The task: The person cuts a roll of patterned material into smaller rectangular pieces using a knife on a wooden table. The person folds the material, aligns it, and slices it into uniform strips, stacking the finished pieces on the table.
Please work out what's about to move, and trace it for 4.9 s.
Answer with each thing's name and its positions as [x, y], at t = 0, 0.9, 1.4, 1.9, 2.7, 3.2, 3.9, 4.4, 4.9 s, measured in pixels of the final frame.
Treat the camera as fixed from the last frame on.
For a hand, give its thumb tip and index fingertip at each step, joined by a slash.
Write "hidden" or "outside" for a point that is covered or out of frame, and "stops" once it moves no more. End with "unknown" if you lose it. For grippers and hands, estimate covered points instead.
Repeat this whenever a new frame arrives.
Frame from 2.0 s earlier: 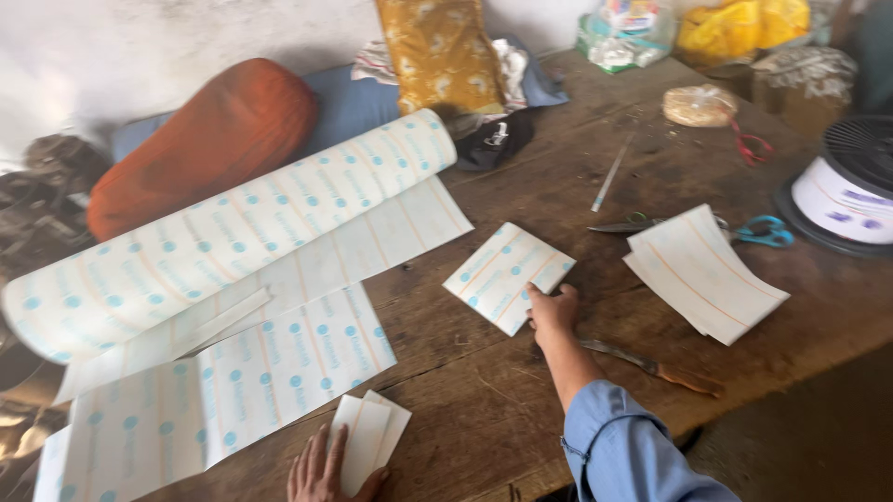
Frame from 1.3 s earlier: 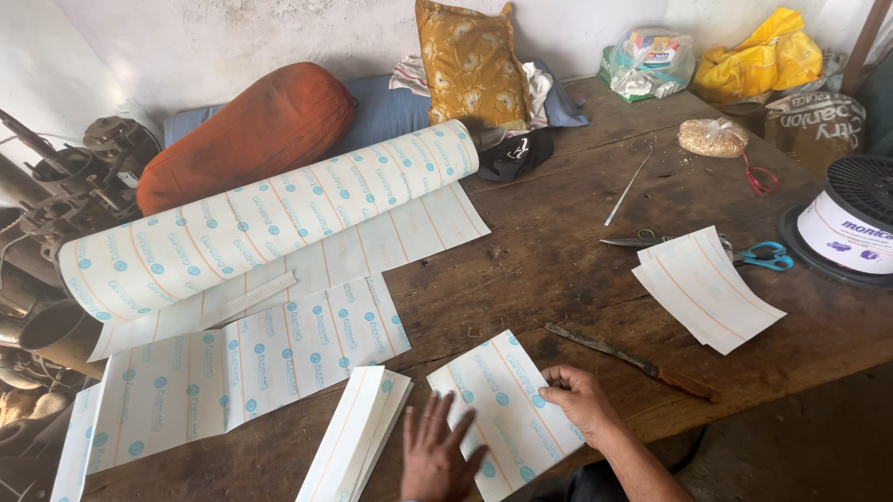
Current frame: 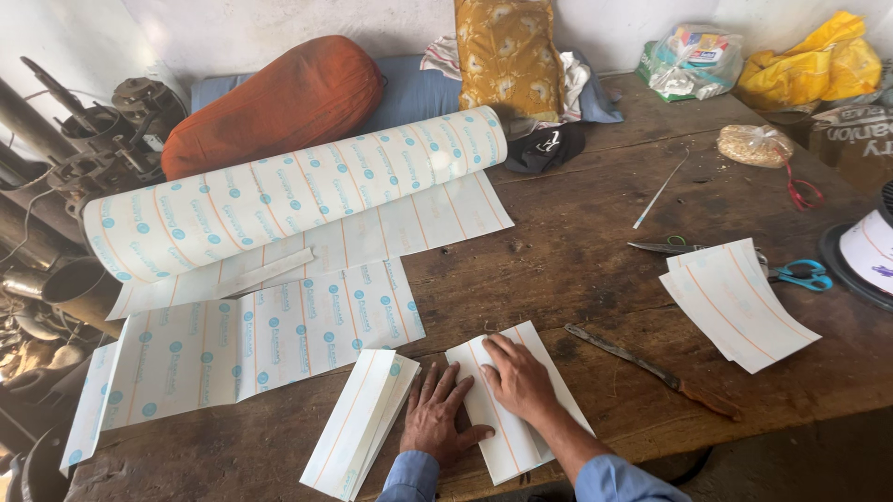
wooden-handled knife: [656, 372] [656, 372] [656, 372] [656, 372] [656, 372] [656, 372] [656, 372] [655, 374] [601, 395]
left hand: [498, 440]/[470, 381] [497, 444]/[465, 375] [498, 445]/[465, 375] [498, 444]/[465, 374] [500, 442]/[466, 373] [497, 439]/[468, 370] [492, 439]/[469, 369] [490, 438]/[486, 371] [491, 434]/[487, 371]
right hand: [485, 368]/[488, 345] [485, 366]/[488, 346] [485, 365]/[488, 346] [485, 366]/[488, 346] [486, 364]/[489, 344] [487, 359]/[489, 345] [546, 490]/[548, 482] [577, 338]/[579, 325] [543, 431]/[533, 426]

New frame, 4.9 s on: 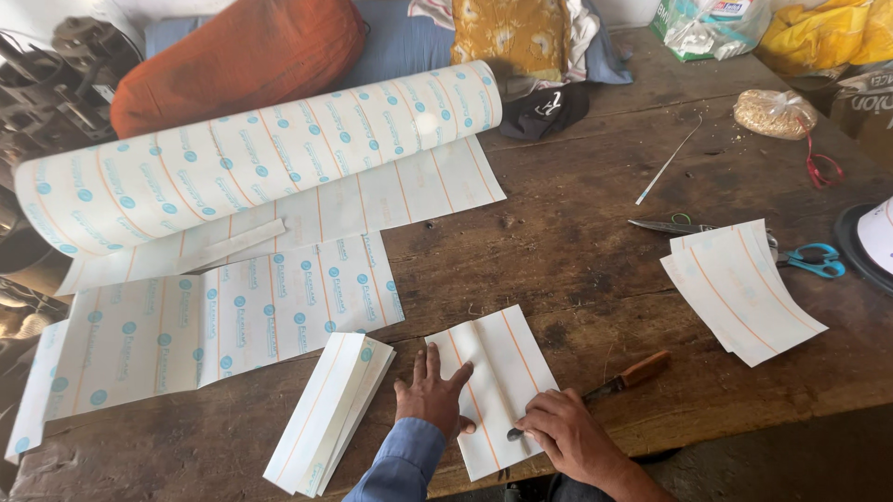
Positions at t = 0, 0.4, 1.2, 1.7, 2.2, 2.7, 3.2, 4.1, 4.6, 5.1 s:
wooden-handled knife: [593, 395] [566, 316] [602, 401] [622, 356] [647, 310] [643, 317] stops
white paper piece with orange stripes: [495, 390] [503, 392] [503, 396] [495, 390] [493, 374] [488, 385] [556, 464] [500, 396] stops
stack of curled paper sheets: [739, 291] [739, 291] [739, 291] [739, 291] [767, 297] stops
left hand: [474, 434]/[472, 366] [477, 432]/[475, 373] [479, 435]/[473, 370] [479, 482]/[479, 410] [536, 492]/[510, 404] [515, 477]/[517, 434] [513, 496]/[509, 486] [488, 430]/[486, 403] [497, 423]/[473, 363] [497, 428]/[472, 362]
right hand: [529, 431]/[519, 425] [503, 344]/[490, 338] [538, 445]/[531, 446] [576, 407]/[570, 406] [602, 351]/[603, 345] [566, 371]/[569, 349] [631, 431]/[607, 407] [487, 380]/[497, 348] [498, 356]/[499, 334] [505, 355]/[501, 329]

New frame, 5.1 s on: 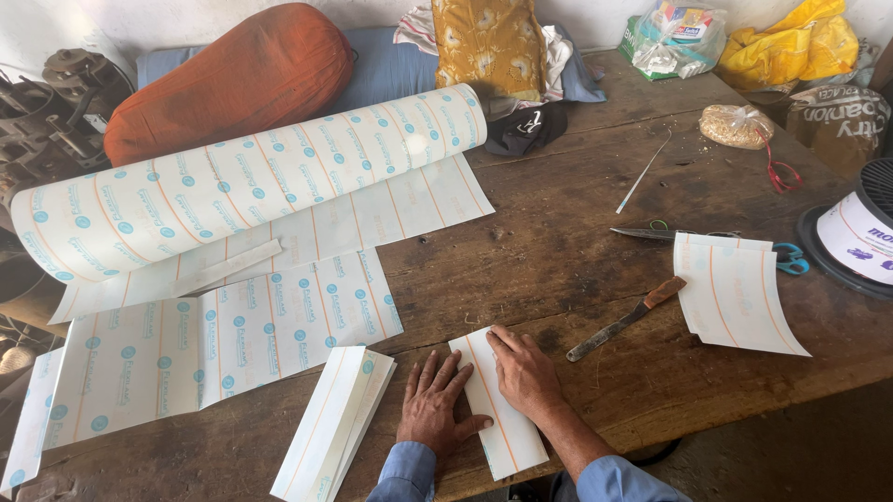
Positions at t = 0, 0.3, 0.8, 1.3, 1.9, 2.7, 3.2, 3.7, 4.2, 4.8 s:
wooden-handled knife: [627, 319] [627, 319] [627, 319] [627, 319] [627, 319] [627, 319] [624, 319] [621, 320] [619, 320] [624, 361]
white paper piece with orange stripes: [498, 403] [499, 402] [498, 402] [499, 399] [501, 399] [500, 398] [478, 385] [489, 401] stops
left hand: [497, 430]/[469, 368] [497, 430]/[469, 368] [496, 428]/[469, 367] [496, 426]/[470, 365] [497, 428]/[471, 365] [493, 423]/[481, 366] [505, 425]/[501, 370] [483, 423]/[488, 372] stops
right hand: [500, 360]/[495, 335] [500, 359]/[495, 335] [500, 361]/[494, 334] [501, 358]/[496, 332] [502, 359]/[497, 334] [494, 355]/[493, 336] [508, 439]/[516, 439] [571, 413]/[572, 402] [600, 354]/[582, 349] [556, 384]/[554, 378]

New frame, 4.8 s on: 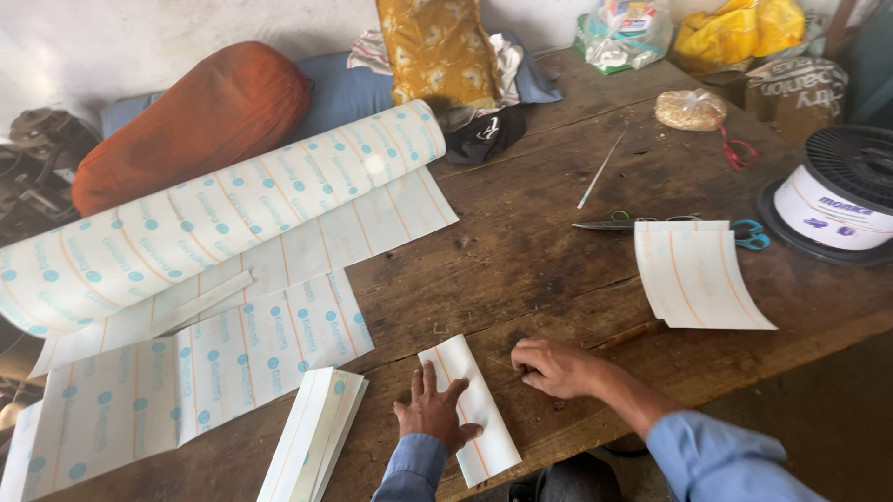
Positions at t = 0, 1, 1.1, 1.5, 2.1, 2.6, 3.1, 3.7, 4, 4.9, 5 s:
wooden-handled knife: [593, 354] [531, 309] [523, 309] [548, 345] [589, 354] [588, 333] [596, 351] [589, 442] [590, 449] [512, 482] [511, 480]
white paper piece with orange stripes: [469, 410] [468, 408] [469, 407] [469, 405] [464, 413] [447, 434] [447, 427] [456, 435] [456, 434] [465, 439] [465, 438]
left hand: [482, 433]/[465, 383] [482, 428]/[464, 379] [480, 430]/[463, 379] [479, 427]/[461, 375] [476, 443]/[481, 382] [478, 450]/[447, 404] [469, 404]/[444, 398] [472, 420]/[456, 412] [475, 452]/[496, 424] [484, 449]/[497, 428] [484, 449]/[496, 427]
right hand: [529, 385]/[528, 380] [465, 326]/[470, 323] [461, 312]/[463, 308] [499, 392]/[489, 383] [522, 408]/[515, 404] [599, 342]/[604, 315] [617, 376]/[627, 367] [616, 436]/[635, 439] [617, 450]/[631, 444] [520, 490]/[541, 500] [521, 487]/[542, 496]

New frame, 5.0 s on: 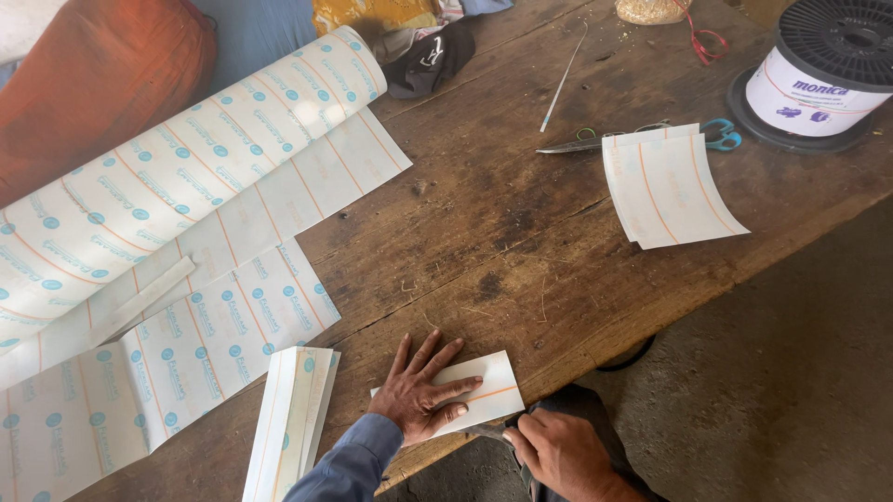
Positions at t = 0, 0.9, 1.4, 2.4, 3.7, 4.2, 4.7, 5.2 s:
wooden-handled knife: [500, 434] [518, 461] [529, 477] [541, 404] [565, 289] stops
white paper piece with orange stripes: [449, 397] [461, 400] [459, 323] [446, 296] [427, 276] [522, 323] [466, 352] [461, 357]
white paper piece with orange stripes: hidden hidden hidden [467, 304] [467, 304] [420, 290] [363, 270] [363, 270]
long folded paper strip: [283, 425] [283, 425] [283, 425] [350, 414] [241, 423] stops
long folded paper strip: [317, 417] [317, 417] [317, 417] [374, 408] [299, 422] stops
left hand: [469, 408]/[480, 382] [466, 416]/[472, 386] [489, 354]/[454, 303] [378, 424]/[334, 378] [451, 434]/[437, 397] [465, 347]/[441, 318] [451, 391]/[437, 354] [460, 382]/[450, 353]
right hand: [511, 436]/[532, 440] [471, 467]/[489, 466] [563, 464]/[590, 466] [581, 409]/[596, 424] [453, 300]/[448, 295] [542, 341]/[538, 336] [483, 348]/[480, 333] [449, 340]/[446, 323]

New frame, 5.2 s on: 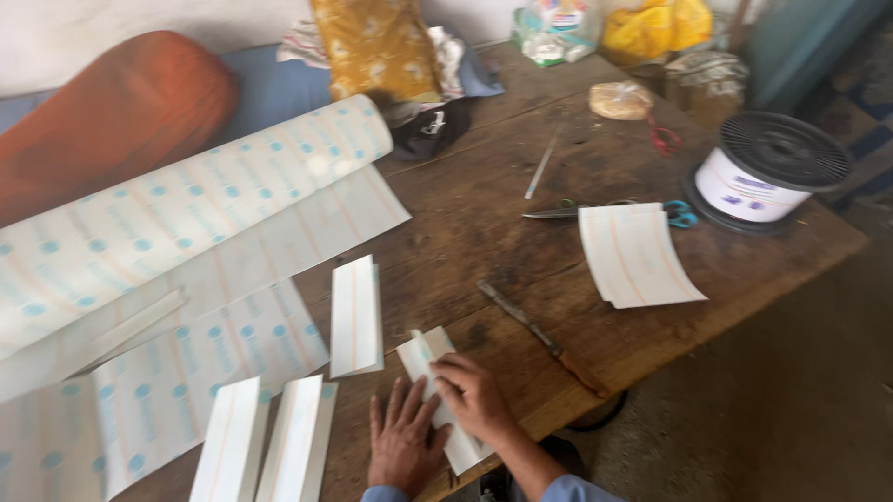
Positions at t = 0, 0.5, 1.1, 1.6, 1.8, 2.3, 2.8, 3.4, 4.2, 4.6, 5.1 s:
wooden-handled knife: [543, 337] [543, 337] [543, 337] [543, 337] [543, 337] [543, 337] [543, 337] [543, 337] [543, 337] [543, 337] [527, 325]
left hand: [445, 423]/[436, 394] [437, 408]/[415, 369] [442, 415]/[412, 366] [443, 422]/[408, 367] [443, 428]/[408, 366] [444, 428]/[408, 365] [443, 428]/[408, 364] [443, 428]/[408, 365] [440, 429]/[408, 365] [440, 430]/[408, 366] [438, 423]/[426, 371]
right hand: [437, 380]/[435, 364] [438, 380]/[428, 363] [429, 371]/[418, 344] [427, 374]/[418, 345] [428, 374]/[418, 346] [428, 374]/[417, 346] [429, 373]/[417, 345] [430, 373]/[418, 345] [427, 375]/[424, 363] [468, 456]/[465, 444] [496, 309]/[505, 292]

